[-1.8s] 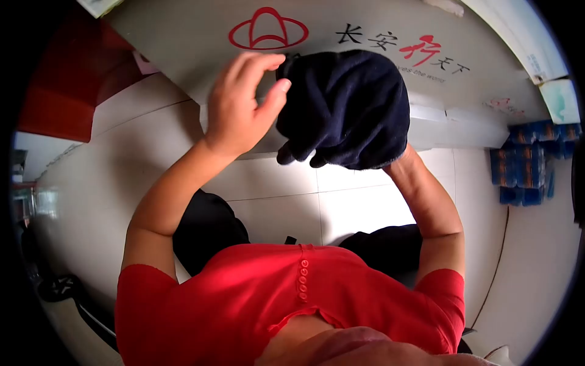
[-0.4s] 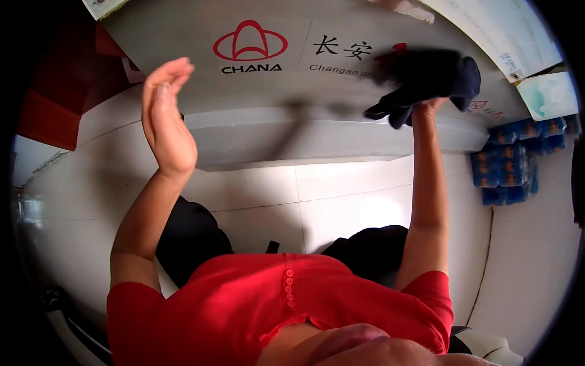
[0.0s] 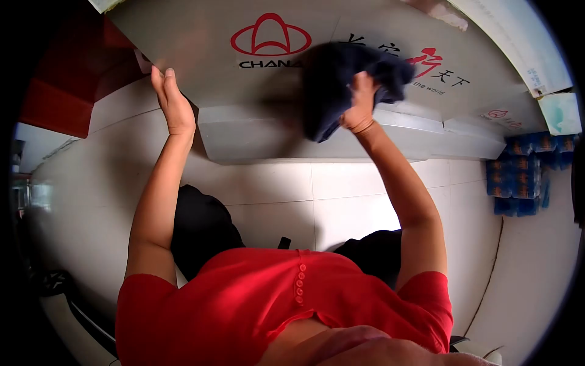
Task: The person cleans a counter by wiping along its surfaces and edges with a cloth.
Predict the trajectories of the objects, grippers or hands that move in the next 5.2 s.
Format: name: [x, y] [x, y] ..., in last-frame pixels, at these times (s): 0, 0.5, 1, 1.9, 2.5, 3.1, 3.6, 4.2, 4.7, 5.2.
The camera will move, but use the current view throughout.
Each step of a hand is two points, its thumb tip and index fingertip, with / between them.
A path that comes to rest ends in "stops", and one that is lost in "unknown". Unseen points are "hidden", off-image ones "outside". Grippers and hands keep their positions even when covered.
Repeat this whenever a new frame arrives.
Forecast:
dark navy cloth: [346, 81] [321, 47] [170, 30] [180, 55] [192, 45] [407, 80] [450, 85] [401, 114] [461, 96] [425, 120]
left hand: [165, 71]/[156, 66] [156, 78]/[156, 65] [140, 88]/[158, 65] [130, 89]/[158, 66] [138, 90]/[159, 67] [150, 86]/[155, 66] [161, 82]/[153, 67] stops
right hand: [334, 85]/[348, 63] [286, 64]/[307, 21] [150, 60]/[144, 47] [155, 73]/[143, 50] [172, 47]/[156, 18] [414, 74]/[419, 54] [495, 73]/[490, 78] [429, 104]/[417, 109] [472, 75]/[479, 76] [445, 109]/[437, 117]

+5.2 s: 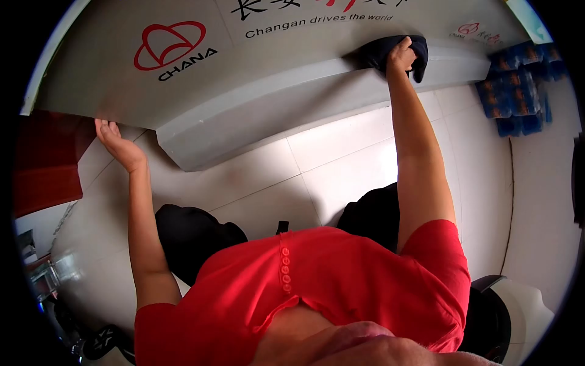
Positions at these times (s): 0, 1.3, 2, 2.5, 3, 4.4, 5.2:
dark navy cloth: [391, 54] [293, 83] [321, 15] [329, 59] [351, 49] [319, 44] [362, 59]
right hand: [408, 36]/[404, 47] [271, 87]/[291, 82] outside [337, 48]/[331, 30] [323, 45]/[338, 33] [310, 49]/[301, 28] [398, 27]/[409, 24]

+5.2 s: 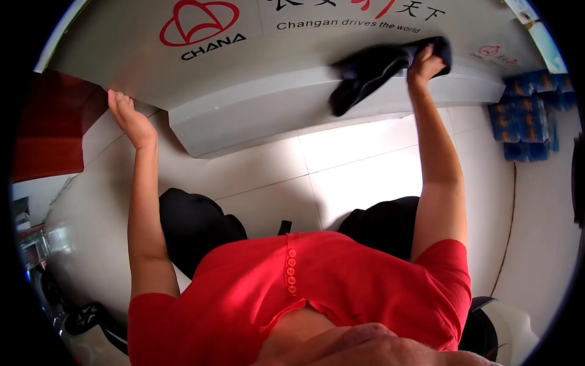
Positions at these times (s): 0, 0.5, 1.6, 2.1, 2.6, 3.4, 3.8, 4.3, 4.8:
dark navy cloth: [386, 68] [395, 80] [228, 56] [206, 44] [208, 102] [299, 102] [223, 118] [310, 102] [418, 99]
left hand: [117, 94]/[113, 88] [117, 95]/[113, 87] [112, 100]/[116, 81] [97, 104]/[119, 78] [101, 102]/[125, 77] [100, 103]/[125, 76] [102, 102]/[120, 81] [104, 106]/[115, 87] [121, 107]/[124, 93]
right hand: [425, 41]/[436, 40] [411, 48]/[413, 64] [216, 80]/[205, 61] [176, 50]/[185, 41] [194, 120]/[194, 110] [295, 105]/[282, 82] [199, 133]/[192, 119] [321, 105]/[312, 86] [429, 82]/[428, 76]

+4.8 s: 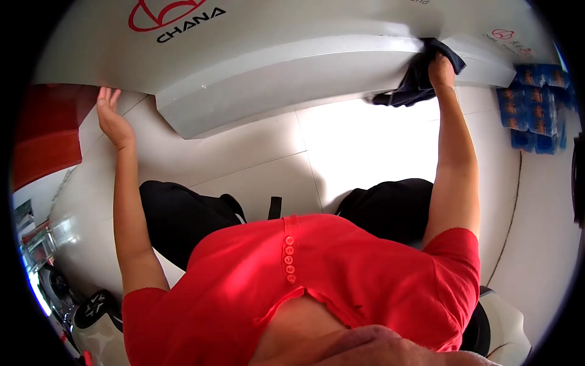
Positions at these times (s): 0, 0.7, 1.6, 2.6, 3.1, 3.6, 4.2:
dark navy cloth: [422, 73] [348, 68] [416, 70] [408, 66] [416, 67] [417, 66] [423, 61]
left hand: [100, 101]/[104, 85] [116, 91]/[121, 85] [121, 88]/[123, 85] stops
right hand: [434, 56]/[433, 50] [341, 66]/[341, 65] [418, 52]/[419, 52] [422, 37]/[428, 43] [443, 28]/[446, 36] [438, 34]/[443, 44] [445, 36]/[447, 37]

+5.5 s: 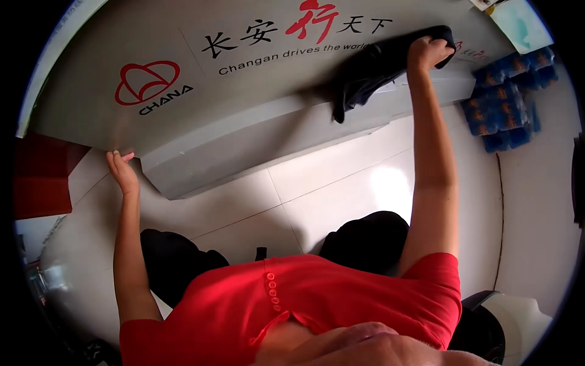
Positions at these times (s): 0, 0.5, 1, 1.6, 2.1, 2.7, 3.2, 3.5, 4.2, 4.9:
dark navy cloth: [386, 66] [401, 56] [392, 44] [361, 106] [307, 129] [384, 113] [310, 120] [257, 143] [212, 156] [172, 173]
left hand: [115, 152]/[120, 149] [116, 150]/[119, 146] [116, 150]/[120, 146] [115, 152]/[118, 147] [114, 152]/[117, 147] [114, 150]/[115, 146] [115, 147]/[118, 144] [122, 148]/[122, 145] [176, 154]/[191, 165] [126, 158]/[134, 155]
right hand: [428, 34]/[433, 37] [422, 29]/[429, 29] [423, 10]/[430, 8] [371, 89]/[376, 88] [301, 113]/[299, 107] [390, 93]/[393, 89] [294, 121]/[291, 113] [256, 135]/[250, 128] [191, 158]/[187, 148] [203, 180]/[181, 162]

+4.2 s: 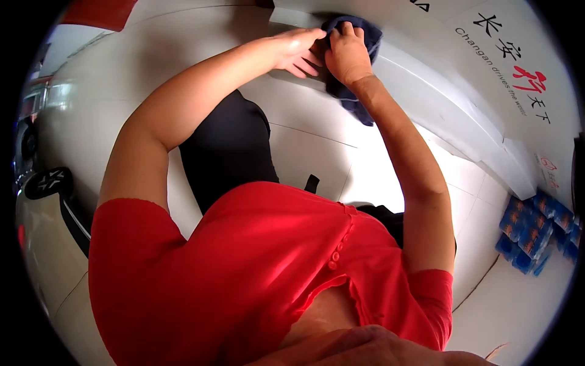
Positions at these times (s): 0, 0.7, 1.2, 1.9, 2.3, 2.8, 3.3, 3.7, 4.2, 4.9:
dark navy cloth: [354, 64] [300, 46] [292, 50] hidden outside outside outside outside stops
left hand: [327, 34]/[321, 54] outside [265, 11]/[258, 11] unknown
right hand: [332, 49]/[333, 37] [364, 82]/[360, 48] [400, 123]/[395, 105] [411, 130]/[405, 112] stops

